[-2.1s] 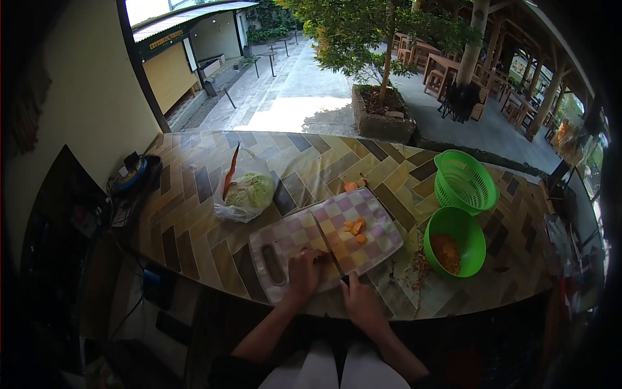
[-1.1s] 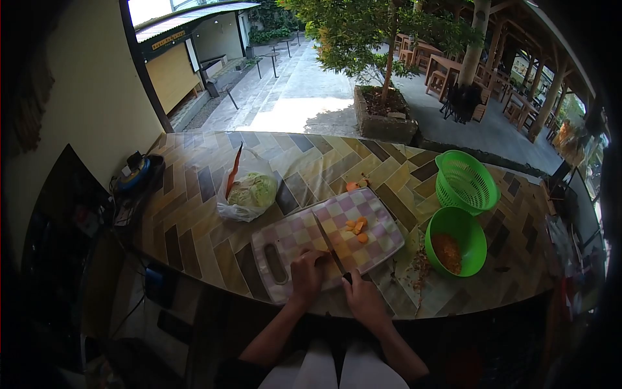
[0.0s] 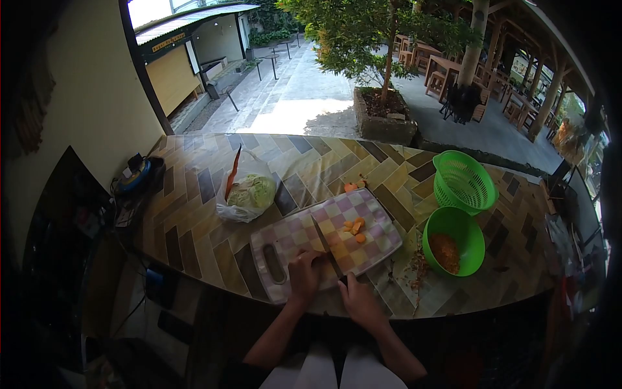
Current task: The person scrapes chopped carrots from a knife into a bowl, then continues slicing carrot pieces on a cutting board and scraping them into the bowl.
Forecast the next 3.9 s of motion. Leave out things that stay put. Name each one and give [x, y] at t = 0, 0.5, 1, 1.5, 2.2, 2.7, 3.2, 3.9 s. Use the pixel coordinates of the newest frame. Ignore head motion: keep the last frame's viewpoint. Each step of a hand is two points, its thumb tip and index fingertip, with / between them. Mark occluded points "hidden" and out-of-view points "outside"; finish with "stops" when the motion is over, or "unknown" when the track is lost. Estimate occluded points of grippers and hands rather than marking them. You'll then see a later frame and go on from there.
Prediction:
kitchen knife with black handle: [329, 253] [330, 251] [327, 254] [331, 253] [327, 253] [342, 257] [350, 256] [333, 259]
left hand: [318, 262]/[323, 253] [318, 265]/[323, 255] [315, 259]/[319, 254] [314, 261]/[318, 253] [319, 258]/[319, 253] [326, 252]/[324, 246] [322, 250]/[323, 243] [299, 248]/[301, 239]
right hand: [339, 283]/[347, 284] [339, 278]/[346, 277] [337, 283]/[345, 283] [339, 278]/[345, 279] [333, 275]/[340, 272] [352, 279]/[355, 287] [360, 281]/[356, 284] [346, 283]/[350, 281]

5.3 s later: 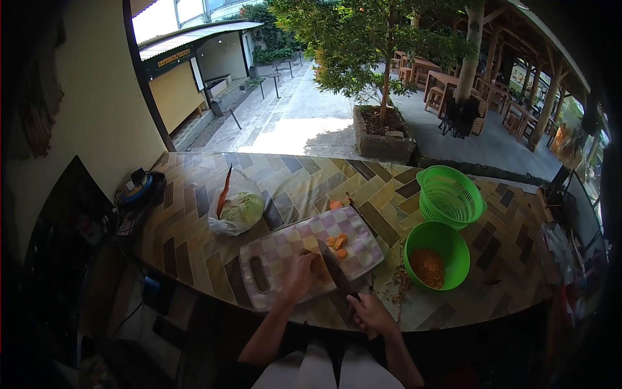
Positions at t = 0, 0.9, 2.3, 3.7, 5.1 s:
kitchen knife with black handle: [337, 273] [428, 263] [441, 259] [351, 279] [411, 280]
bunch of chopped carrot pieces: [320, 265] [424, 250] hidden hidden hidden
left hand: [315, 266]/[318, 257] [417, 245]/[421, 235] [410, 250]/[416, 242] [331, 273]/[334, 268] [338, 270]/[334, 264]
right hand: [348, 297]/[352, 309] [431, 294]/[428, 307] [446, 290]/[443, 301] [367, 297]/[366, 302] [419, 297]/[416, 298]

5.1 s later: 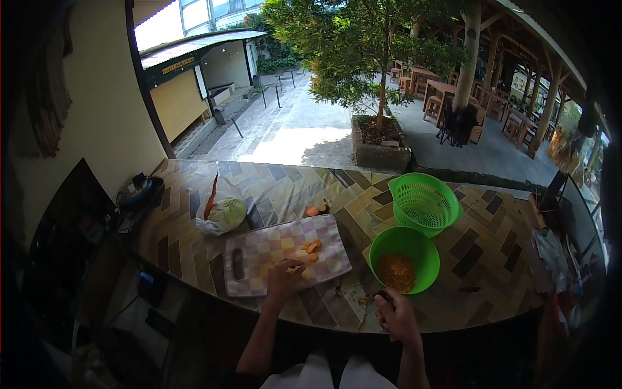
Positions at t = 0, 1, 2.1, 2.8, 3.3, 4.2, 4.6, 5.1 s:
kitchen knife with black handle: [369, 281] [301, 275] [282, 266] stops
bunch of carrot slices: [313, 257] [278, 270] stops
left hand: [305, 269]/[302, 264] [278, 277]/[279, 274] [278, 273]/[280, 268] stops
right hand: [376, 298]/[375, 299] [310, 306]/[318, 302] [285, 288]/[295, 288] [283, 288]/[294, 286] [282, 283]/[292, 282] [280, 289]/[290, 289] [280, 286]/[291, 284] [279, 284]/[289, 283]

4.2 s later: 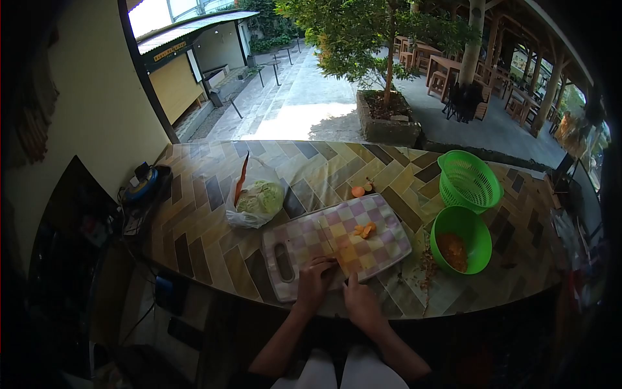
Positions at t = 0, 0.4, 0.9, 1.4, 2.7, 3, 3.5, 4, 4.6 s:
kitchen knife with black handle: [337, 260] [335, 257] [335, 256] [332, 256] [331, 260] [330, 258] [330, 264] [341, 271] [347, 271]
bunch of carrot slices: [332, 261] [332, 259] [334, 260] [337, 261] [337, 261] [335, 261] [335, 262] [350, 264] [350, 264]
left hand: [334, 269]/[335, 262] [335, 269]/[334, 262] [335, 271]/[334, 263] [334, 271]/[333, 264] [333, 270]/[331, 263] [332, 271]/[331, 264] [329, 272]/[330, 264] [344, 269]/[326, 242] [344, 263]/[331, 239]
right hand: [342, 285]/[352, 282] [341, 282]/[351, 277] [339, 279]/[348, 275] [334, 278]/[345, 274] [335, 280]/[345, 278] [336, 282]/[346, 280] [338, 288]/[349, 282] [355, 297]/[366, 286] [362, 300]/[373, 290]

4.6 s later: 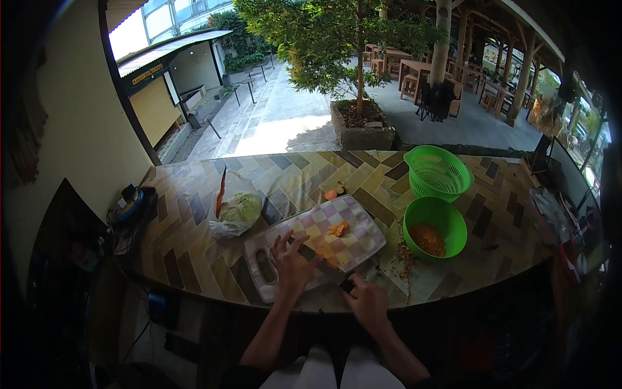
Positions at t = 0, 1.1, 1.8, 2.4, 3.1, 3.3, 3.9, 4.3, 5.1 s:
kitchen knife with black handle: [325, 266] [337, 258] [346, 256] [340, 256] [344, 261] [342, 262] [348, 270] [357, 271] [353, 266]
left hand: [321, 260]/[307, 239] [314, 257]/[312, 252] [315, 255]/[315, 249] [325, 255]/[323, 246] [330, 241]/[331, 236] [329, 252]/[330, 247] [343, 261]/[341, 252] [322, 248]/[323, 247] [313, 261]/[318, 257]
right hand: [342, 293]/[351, 283] [354, 285]/[364, 275] [360, 284]/[370, 275] [358, 285]/[369, 275] [360, 287]/[369, 276] [358, 288]/[367, 276] [360, 290]/[367, 279] [365, 286]/[373, 281] [361, 288]/[370, 283]

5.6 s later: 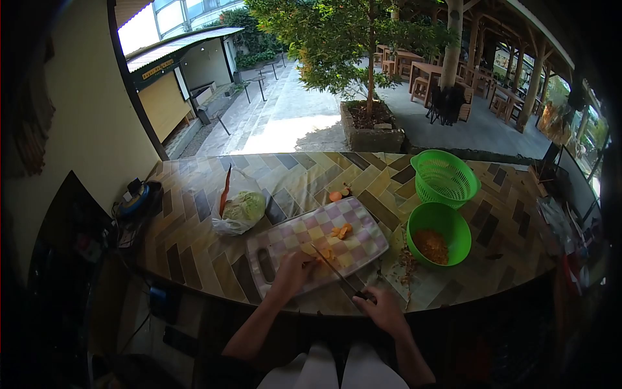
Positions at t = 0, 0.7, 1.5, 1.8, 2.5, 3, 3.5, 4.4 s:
kitchen knife with black handle: [337, 273] [348, 272] [347, 277] [347, 276] [348, 278] [352, 282] [351, 286] [356, 283]
right hand: [354, 300]/[362, 298] [361, 300]/[370, 295] [360, 303]/[369, 297] [359, 301]/[368, 296] [360, 300]/[369, 295] [363, 303]/[372, 298] [362, 304]/[370, 299] [367, 302]/[375, 298]

